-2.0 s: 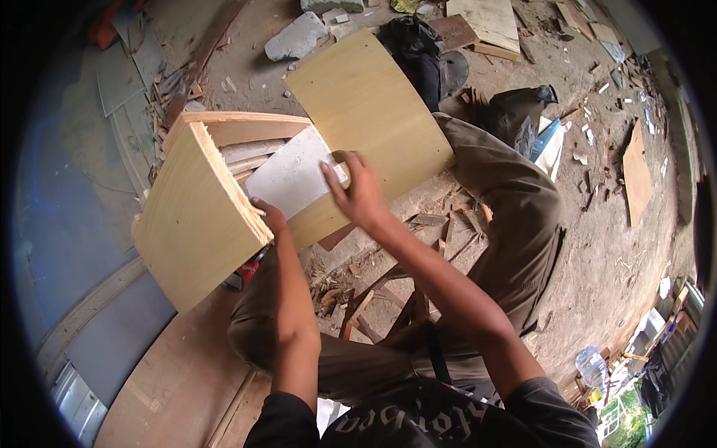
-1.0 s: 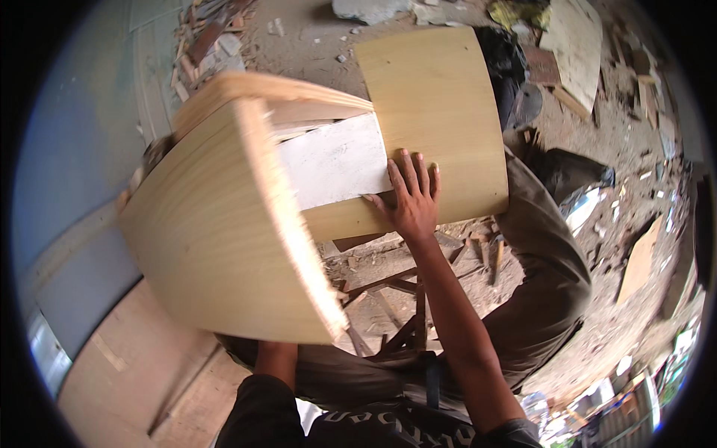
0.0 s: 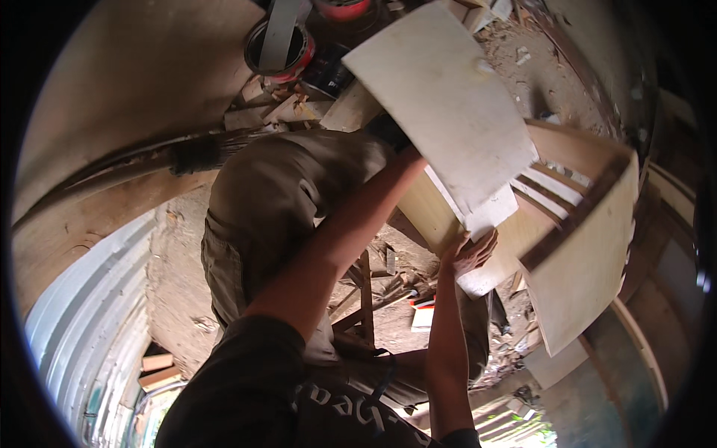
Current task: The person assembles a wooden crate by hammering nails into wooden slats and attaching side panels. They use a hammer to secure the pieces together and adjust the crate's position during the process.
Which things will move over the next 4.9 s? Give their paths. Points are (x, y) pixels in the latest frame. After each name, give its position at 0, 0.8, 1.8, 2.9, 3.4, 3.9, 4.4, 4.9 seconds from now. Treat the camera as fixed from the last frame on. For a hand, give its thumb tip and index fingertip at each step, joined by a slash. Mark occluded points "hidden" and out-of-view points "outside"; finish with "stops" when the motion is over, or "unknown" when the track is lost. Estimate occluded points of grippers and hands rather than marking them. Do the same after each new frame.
wooden slatted crate with white and plywood panels: (527, 185) (546, 192) (551, 190) (554, 195) (551, 203) (534, 195) (493, 201) (452, 173)
left hand: (460, 121)/(465, 120) (468, 112)/(482, 114) (450, 160)/(450, 151) (445, 159)/(441, 156) (447, 155)/(438, 150) (442, 158)/(439, 135) (432, 148)/(433, 126) (433, 137)/(434, 116)
right hand: (466, 230)/(492, 229) (482, 229)/(510, 231) (497, 209)/(510, 211) (497, 214)/(510, 217) (486, 214)/(510, 202) (469, 226)/(501, 220) (452, 231)/(461, 221) (455, 219)/(466, 211)

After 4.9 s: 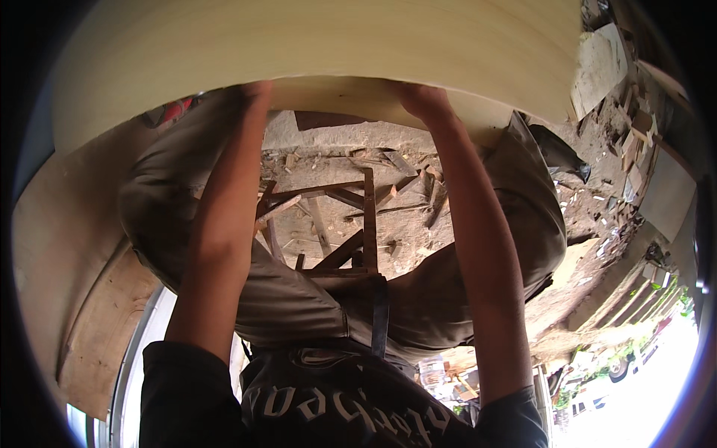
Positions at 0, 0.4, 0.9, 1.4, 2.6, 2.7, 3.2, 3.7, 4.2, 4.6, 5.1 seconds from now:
wooden slatted crate with white and plywood panels: (325, 39) (278, 28) (258, 15) outside outside outside (259, 20) (328, 10) outside outside outside
left hand: (266, 38)/(256, 26) (251, 42)/(246, 32) (249, 41)/(245, 32) (247, 38)/(241, 31) (246, 40)/(239, 32) (246, 40)/(238, 32) (251, 40)/(243, 31) (257, 36)/(259, 28) (283, 57)/(283, 47) (290, 59)/(277, 48) (286, 50)/(274, 44)
right hand: (386, 71)/(392, 55) (373, 68)/(408, 33) (370, 67)/(408, 36) (360, 72)/(406, 37) (359, 66)/(406, 38) (359, 66)/(405, 38) (361, 68)/(407, 42) (368, 70)/(402, 43) (383, 66)/(386, 19) (385, 66)/(393, 19) (390, 63)/(435, 24)

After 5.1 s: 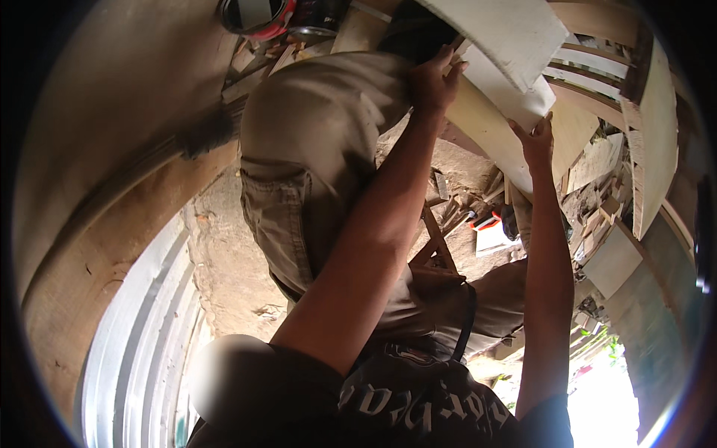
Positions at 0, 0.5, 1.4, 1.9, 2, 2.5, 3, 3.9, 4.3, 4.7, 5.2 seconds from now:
wooden slatted crate with white and plywood panels: (571, 73) (580, 79) (560, 66) (599, 15) (641, 55) (635, 202) (588, 202) (564, 190) (593, 218) (598, 231) (589, 200)
L-shaped yellow plywood panel: (510, 140) (510, 140) (510, 140) (528, 126) (525, 118) (525, 119) (520, 139) (514, 125) (528, 125) (513, 78) (496, 62)
left hand: (467, 66)/(451, 49) (462, 55)/(453, 45) (447, 56)/(435, 42) (444, 71)/(425, 61) (440, 69)/(421, 59) (441, 86)/(418, 78) (471, 94)/(471, 65) (471, 116)/(435, 99) (471, 121)/(441, 117) (447, 96)/(421, 108) (434, 112)/(406, 109)
right hand: (510, 121)/(542, 110) (515, 116)/(534, 111) (636, 123)/(635, 101) (648, 67)/(651, 74) (670, 110)/(671, 116) (620, 268)/(624, 265) (568, 257)/(569, 256) (540, 255)/(541, 241) (570, 274)/(565, 260) (566, 276)/(565, 266) (565, 257)/(563, 246)

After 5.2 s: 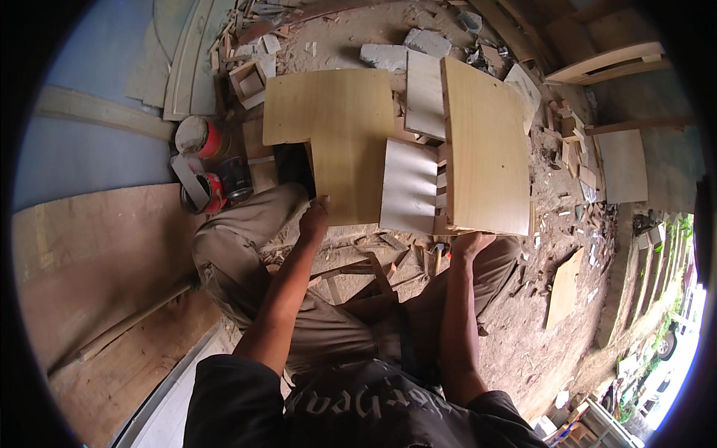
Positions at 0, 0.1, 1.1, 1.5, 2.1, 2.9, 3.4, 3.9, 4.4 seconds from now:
wooden slatted crate with white and plywood panels: (459, 151) (454, 151) (444, 158) (439, 159) (430, 157) (349, 194) (328, 163) stops
L-shaped yellow plywood panel: (339, 134) (338, 137) (333, 133) (327, 127) stops
left hand: (329, 200)/(317, 210) (330, 203)/(318, 212) (349, 190)/(329, 186) (378, 201)/(365, 194) (365, 201)/(356, 192) (366, 237)/(356, 195) (358, 224)/(345, 187) (357, 221)/(348, 185) (357, 225)/(346, 193)
right hand: (482, 212)/(484, 206) (478, 211)/(480, 203) (450, 224)/(454, 214) (454, 233)/(459, 218) (438, 222)/(446, 210) (396, 219)/(392, 217) (378, 224)/(386, 214) (372, 227)/(389, 214) (383, 222)/(414, 204)

